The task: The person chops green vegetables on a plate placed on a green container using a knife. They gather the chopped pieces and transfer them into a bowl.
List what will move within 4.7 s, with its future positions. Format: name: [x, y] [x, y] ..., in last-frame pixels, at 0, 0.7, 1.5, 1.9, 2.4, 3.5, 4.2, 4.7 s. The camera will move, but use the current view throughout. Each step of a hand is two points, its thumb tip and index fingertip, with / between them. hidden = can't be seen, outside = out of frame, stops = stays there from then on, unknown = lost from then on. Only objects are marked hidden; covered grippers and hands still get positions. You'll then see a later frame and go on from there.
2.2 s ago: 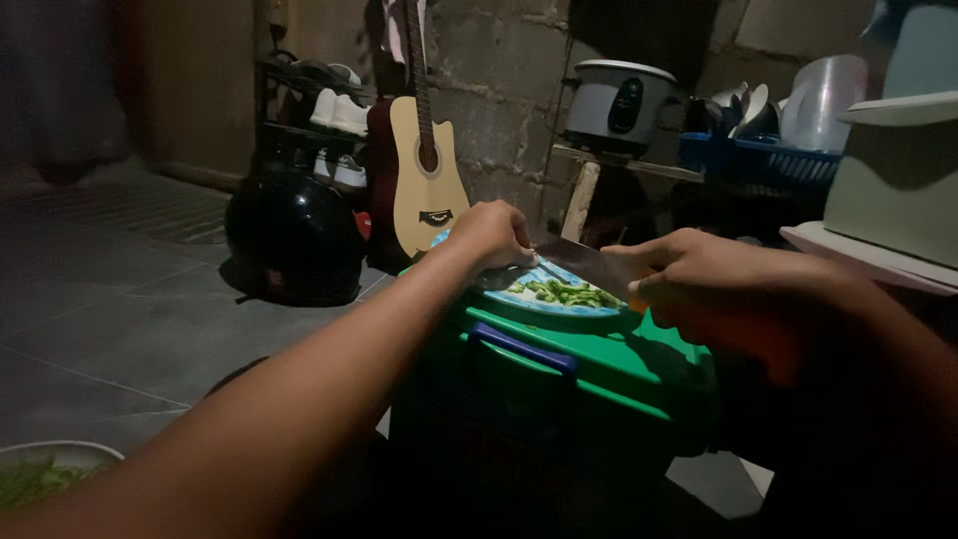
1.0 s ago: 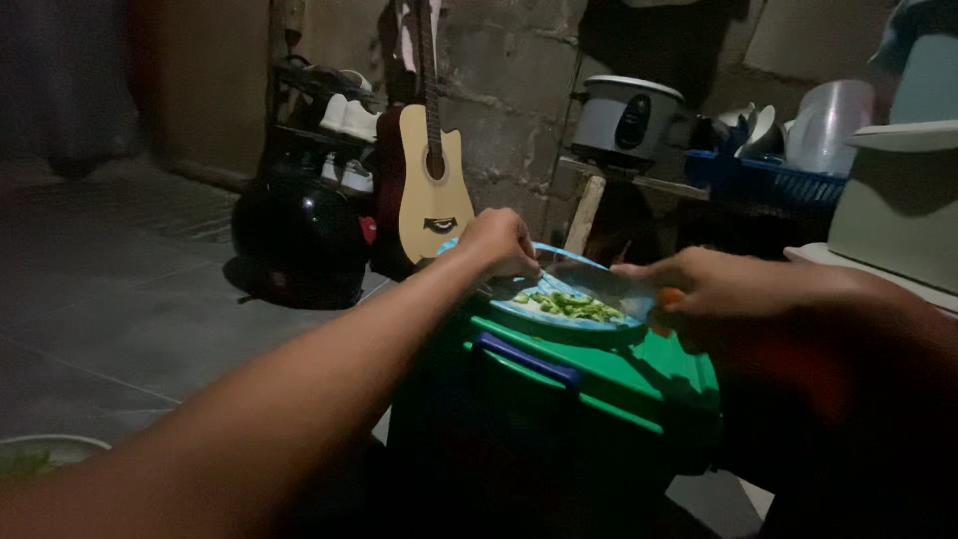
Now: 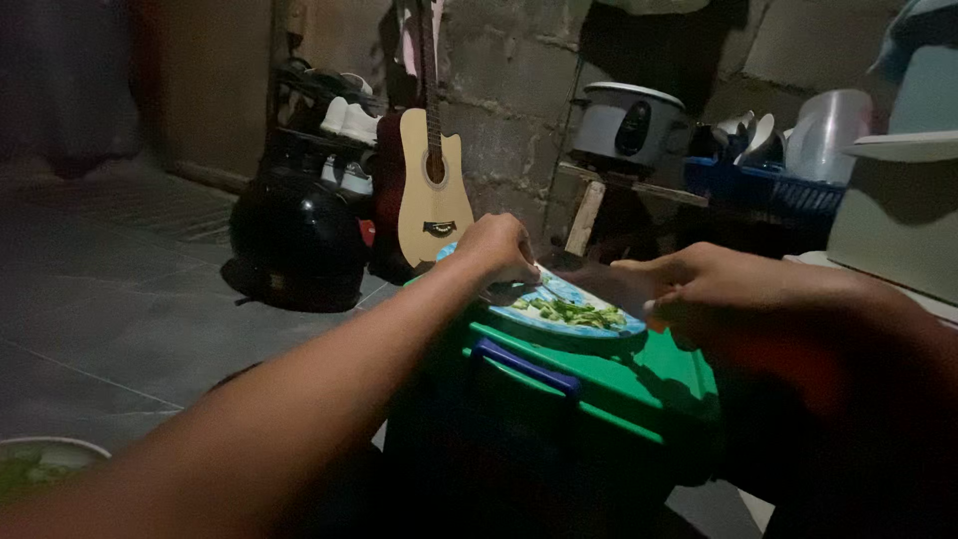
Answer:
knife with orange handle: [620, 287] [609, 290] [622, 304] [640, 298] [683, 292] [641, 272] [664, 308] [685, 299]
left hand: [535, 282]/[525, 265] [536, 280]/[528, 262] [536, 279]/[528, 264] [542, 274]/[535, 255] [510, 192]/[499, 188] [509, 191]/[496, 187] [519, 201]/[504, 194] [536, 235]/[523, 225]
right hand: [664, 327]/[641, 296] [638, 316]/[622, 302] [670, 331]/[657, 337] [677, 323]/[650, 307] [716, 316]/[683, 274] [695, 305]/[645, 261] [732, 333]/[672, 289] [754, 322]/[714, 289]

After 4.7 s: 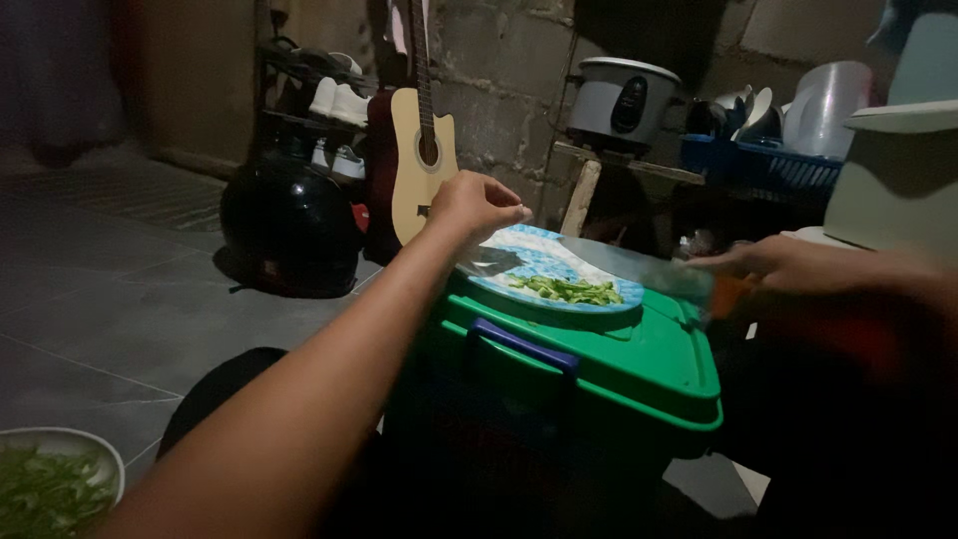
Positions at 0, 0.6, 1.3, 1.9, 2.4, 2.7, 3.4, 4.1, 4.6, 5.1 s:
knife with orange handle: [677, 280] [650, 272] [643, 266] [649, 267] [655, 267] [651, 265] [620, 277] [619, 276] [616, 265] [618, 264]
bunch of green vegetable stalks: hidden hidden [501, 255] [509, 259] [514, 262] [517, 263] [539, 253] [539, 251] [539, 254] [540, 259]
left hand: [527, 218]/[513, 208] [533, 242]/[523, 226] [564, 276]/[595, 286] [512, 280]/[535, 266] [540, 272]/[571, 264] [517, 252]/[515, 236] [545, 258]/[535, 243] stops
right hand: [745, 301]/[706, 269] [685, 307]/[669, 272] [678, 296]/[671, 272] [678, 295]/[674, 264] [687, 292]/[680, 264] [685, 295]/[680, 260] [650, 307]/[635, 270] [648, 294]/[634, 257] [636, 286]/[617, 242] [648, 289]/[616, 245]

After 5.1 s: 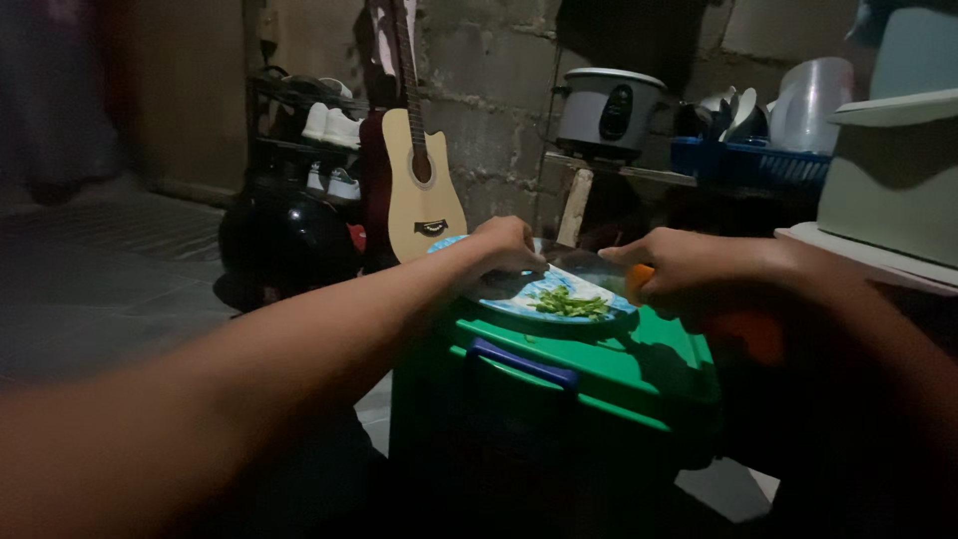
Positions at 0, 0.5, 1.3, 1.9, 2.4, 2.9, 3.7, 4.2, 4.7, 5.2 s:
knife with orange handle: [608, 271] [614, 280] [633, 276] [622, 282] [624, 284] [624, 282] [614, 280] [616, 282] [644, 299] [624, 285]
right hand: [638, 295]/[605, 253] [652, 303]/[614, 264] [675, 300]/[651, 264] [658, 302]/[647, 290] [646, 299]/[634, 277] [661, 298]/[642, 265] [651, 306]/[646, 301] [648, 307]/[625, 273] [684, 317]/[652, 282] [662, 303]/[643, 271]

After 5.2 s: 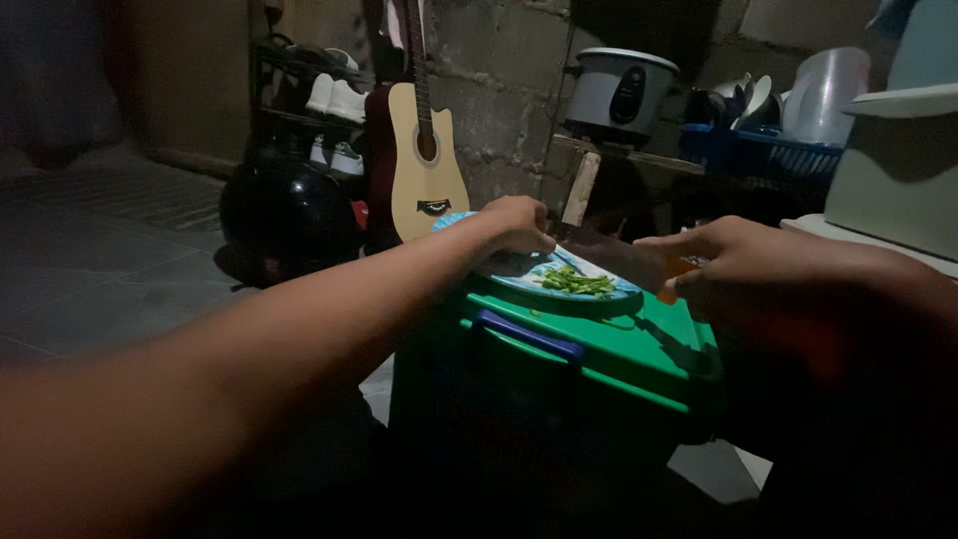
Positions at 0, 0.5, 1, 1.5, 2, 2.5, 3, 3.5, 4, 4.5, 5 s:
left hand: [549, 252]/[537, 232] [552, 248]/[541, 228] [552, 252]/[534, 236] [555, 251]/[534, 239] [547, 253]/[528, 237] [550, 252]/[536, 230] [549, 255]/[533, 232] [552, 253]/[530, 238] [546, 252]/[533, 232] [544, 253]/[532, 235] [547, 255]/[521, 244]
right hand: [677, 286]/[658, 254] [676, 278]/[662, 252] [669, 278]/[664, 282] [661, 284]/[642, 273] [683, 288]/[658, 261] [675, 276]/[658, 252] [677, 279]/[663, 261] [676, 300]/[646, 267] [683, 287]/[658, 248] [663, 284]/[646, 258] [670, 293]/[650, 271]

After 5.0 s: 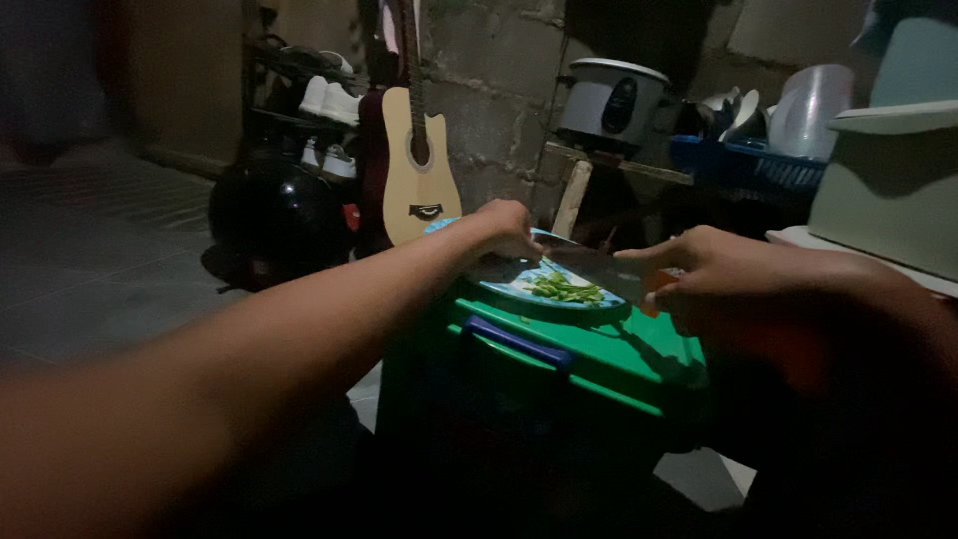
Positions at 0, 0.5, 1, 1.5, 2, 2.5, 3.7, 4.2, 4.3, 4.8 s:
right hand: [661, 299]/[642, 277] [653, 300]/[627, 272] [660, 308]/[612, 264] [646, 305]/[612, 259] [648, 297]/[633, 266] [641, 293]/[635, 292] [659, 295]/[653, 277] [652, 293]/[638, 254] [652, 293]/[636, 258] [663, 308]/[662, 308]

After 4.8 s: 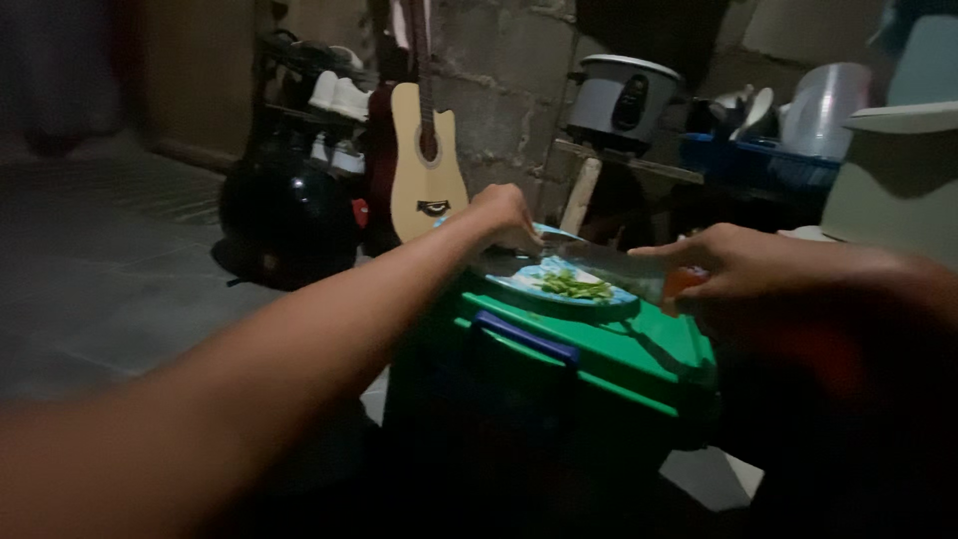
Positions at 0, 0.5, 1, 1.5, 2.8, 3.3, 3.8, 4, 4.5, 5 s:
knife with orange handle: [633, 274] [632, 272] [640, 280] [632, 269] [630, 281] [622, 269] [608, 266] [606, 272] [600, 270] [665, 269]
right hand: [670, 309]/[669, 308] [666, 303]/[644, 279] [672, 313]/[646, 296] [666, 290]/[651, 252] [672, 309]/[655, 300] [658, 296]/[643, 254] [639, 289]/[619, 253] [631, 291]/[605, 250] [634, 294]/[607, 260] [713, 296]/[668, 248]

